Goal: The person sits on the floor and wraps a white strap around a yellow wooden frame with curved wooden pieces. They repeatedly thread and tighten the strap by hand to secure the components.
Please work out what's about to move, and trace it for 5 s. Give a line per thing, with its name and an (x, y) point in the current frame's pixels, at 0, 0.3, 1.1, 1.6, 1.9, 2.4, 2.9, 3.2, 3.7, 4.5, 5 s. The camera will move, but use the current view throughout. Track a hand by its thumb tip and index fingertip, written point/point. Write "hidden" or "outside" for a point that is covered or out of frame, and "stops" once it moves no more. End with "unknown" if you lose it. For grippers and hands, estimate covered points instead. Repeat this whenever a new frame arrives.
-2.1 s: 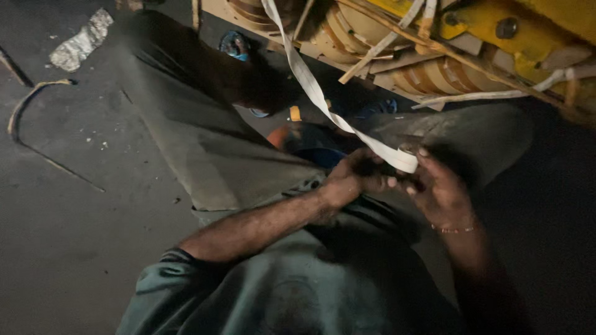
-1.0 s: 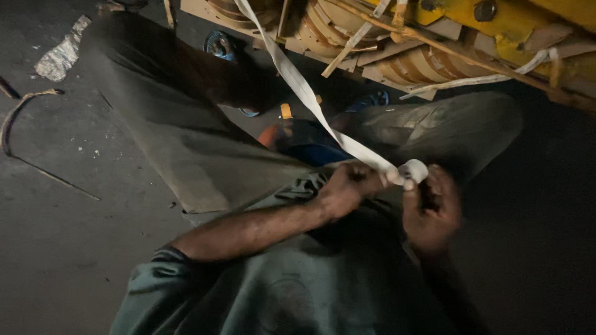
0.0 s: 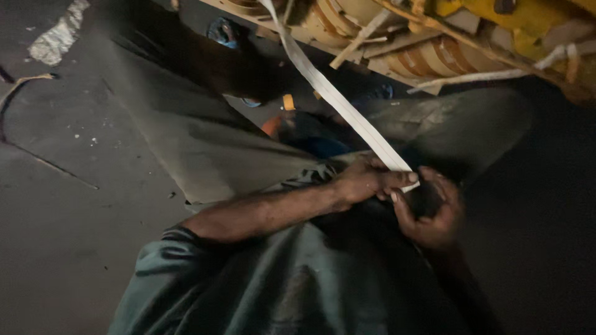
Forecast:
white cloth tape roll: (408, 183) (400, 174) (416, 182) (421, 182) (428, 189) (470, 183) (458, 174) (459, 176) (455, 185) (483, 184) (454, 176)
left hand: (410, 178)/(405, 183) (391, 157)/(399, 169) (403, 194)/(412, 162) (425, 184)/(419, 181) (434, 184)/(422, 184) (417, 164)/(408, 133) (434, 195)/(440, 162) (434, 189)/(437, 154) (446, 198)/(460, 185) (449, 171)/(452, 157) (420, 136)/(429, 148)
right hand: (400, 199)/(415, 189) (392, 190)/(424, 177) (429, 182)/(420, 173) (452, 184)/(416, 184) (424, 193)/(438, 182) (488, 183)/(476, 181) (469, 182)/(460, 173) (480, 183)/(461, 178) (466, 178)/(446, 188) (481, 187)/(477, 181) (445, 190)/(454, 180)

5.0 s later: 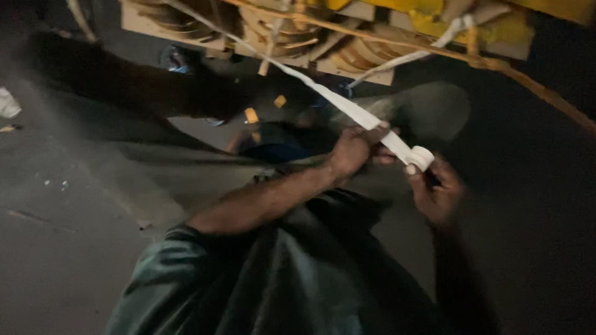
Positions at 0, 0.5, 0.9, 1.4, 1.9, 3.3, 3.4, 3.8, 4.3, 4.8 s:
white cloth tape roll: (419, 158) (403, 160) (397, 161) (391, 142) (383, 129) (352, 85) (353, 85) (336, 71) (326, 58) (317, 38)
left hand: (383, 126)/(394, 136) (386, 125)/(394, 141) (394, 162)/(387, 146) (391, 146)/(388, 138) (378, 118)/(388, 132) (358, 91)/(342, 68) (349, 81)/(341, 68) (345, 74)/(325, 59) (333, 61)/(311, 44) (311, 40)/(309, 34)
right hand: (413, 171)/(419, 161) (396, 168)/(410, 153) (389, 167)/(408, 160) (380, 149)/(392, 138) (377, 137)/(388, 119) (354, 91)/(357, 79) (349, 93)/(353, 73) (335, 77)/(342, 64) (323, 71)/(330, 55) (304, 47)/(304, 22)

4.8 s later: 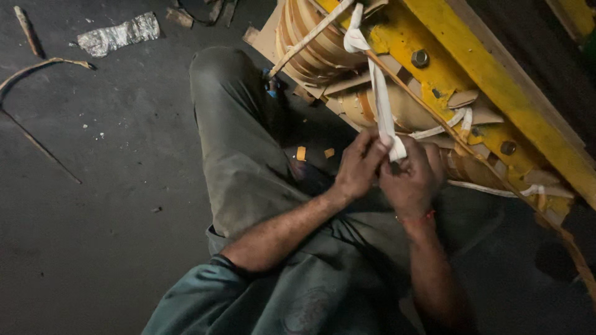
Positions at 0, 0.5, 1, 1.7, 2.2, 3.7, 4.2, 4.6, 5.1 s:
white cloth tape roll: (397, 149) (390, 133) (379, 117) (389, 75) (386, 74) (363, 103) (357, 105) (348, 110) (354, 109)
left hand: (389, 146)/(386, 137) (382, 122)/(389, 138) (368, 100)/(367, 86) (335, 57)/(339, 40) (353, 18)/(343, 20) (333, 79)/(335, 79) (321, 78)/(318, 89) (332, 76)/(330, 78) (366, 59)/(367, 68)
right hand: (385, 151)/(398, 137) (383, 141)/(394, 120) (376, 136)/(391, 90) (381, 87)/(396, 67) (379, 94)/(380, 87) (345, 108)/(347, 98) (346, 105)/(343, 97) (337, 107)/(332, 104) (355, 104)/(345, 108)

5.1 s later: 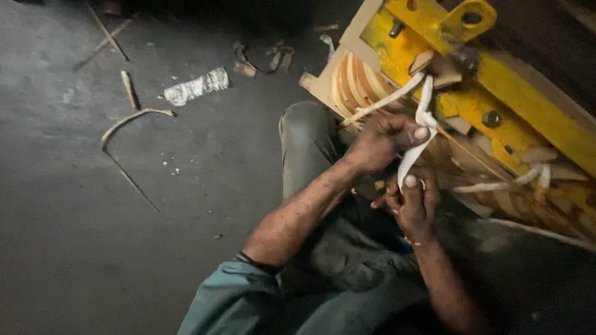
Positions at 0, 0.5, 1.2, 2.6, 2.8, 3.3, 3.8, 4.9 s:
white cloth tape roll: (410, 180) (387, 180) (390, 154) hidden hidden (488, 107) hidden (408, 139)
left hand: (426, 134)/(426, 138) (408, 126)/(407, 135) (416, 198)/(442, 157) (510, 119)/(559, 106) (519, 98)/(552, 74) (508, 135)/(529, 130) (480, 144)/(499, 121) (414, 165)/(432, 135)
right hand: (412, 178)/(400, 176) (408, 175)/(373, 194) (385, 170)/(368, 154) (426, 132)/(447, 109) (406, 121)/(437, 93) (437, 113)/(458, 102) (435, 147)/(468, 130) (419, 179)/(433, 147)

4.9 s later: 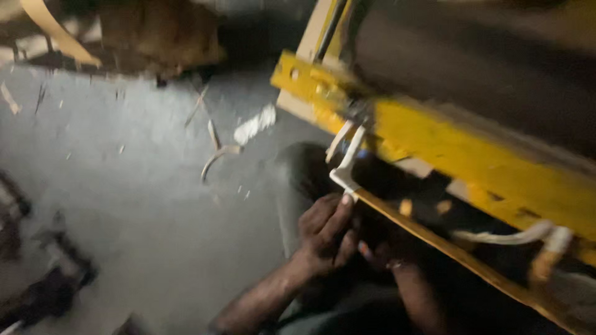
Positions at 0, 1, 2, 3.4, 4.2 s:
white cloth tape roll: (349, 198) hidden (363, 206) hidden (370, 231)
left hand: (354, 225)/(350, 200) (399, 217)/(407, 196) (359, 245)/(343, 204) (423, 200)/(427, 170) (376, 267)/(369, 228)
right hand: (377, 238)/(383, 207) (412, 206)/(400, 188) (358, 198)/(374, 175) (461, 199)/(438, 163) (363, 233)/(358, 207)

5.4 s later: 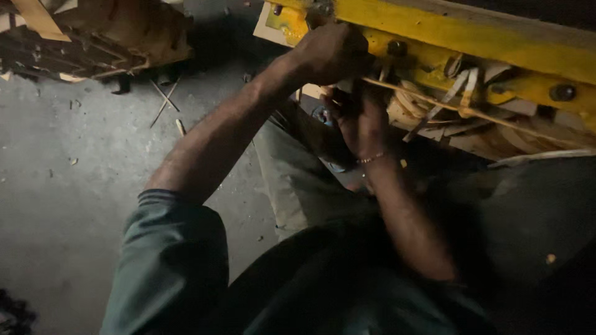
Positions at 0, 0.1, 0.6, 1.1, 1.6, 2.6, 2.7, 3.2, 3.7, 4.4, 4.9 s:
white cloth tape roll: hidden hidden (333, 109) (341, 96) (355, 98) (390, 103) (405, 84) (407, 87) (409, 88) (418, 57) (417, 51)
left hand: (371, 68)/(361, 62) (376, 66)/(361, 67) (346, 122)/(326, 90) (343, 123)/(340, 95) (367, 55)/(362, 28) (341, 71)/(343, 66) (347, 87)/(356, 92) (403, 41)/(426, 46) (392, 82)/(410, 77) (387, 68)/(411, 63) (409, 55)/(423, 54)
right hand: (362, 88)/(348, 83) (361, 87)/(351, 80) (323, 128)/(331, 101) (365, 109)/(353, 97) (383, 95)/(368, 87) (381, 98)/(383, 83) (396, 82)/(396, 81) (400, 31)/(420, 25) (406, 49)/(415, 38) (424, 36)/(432, 34) (421, 16)/(435, 32)

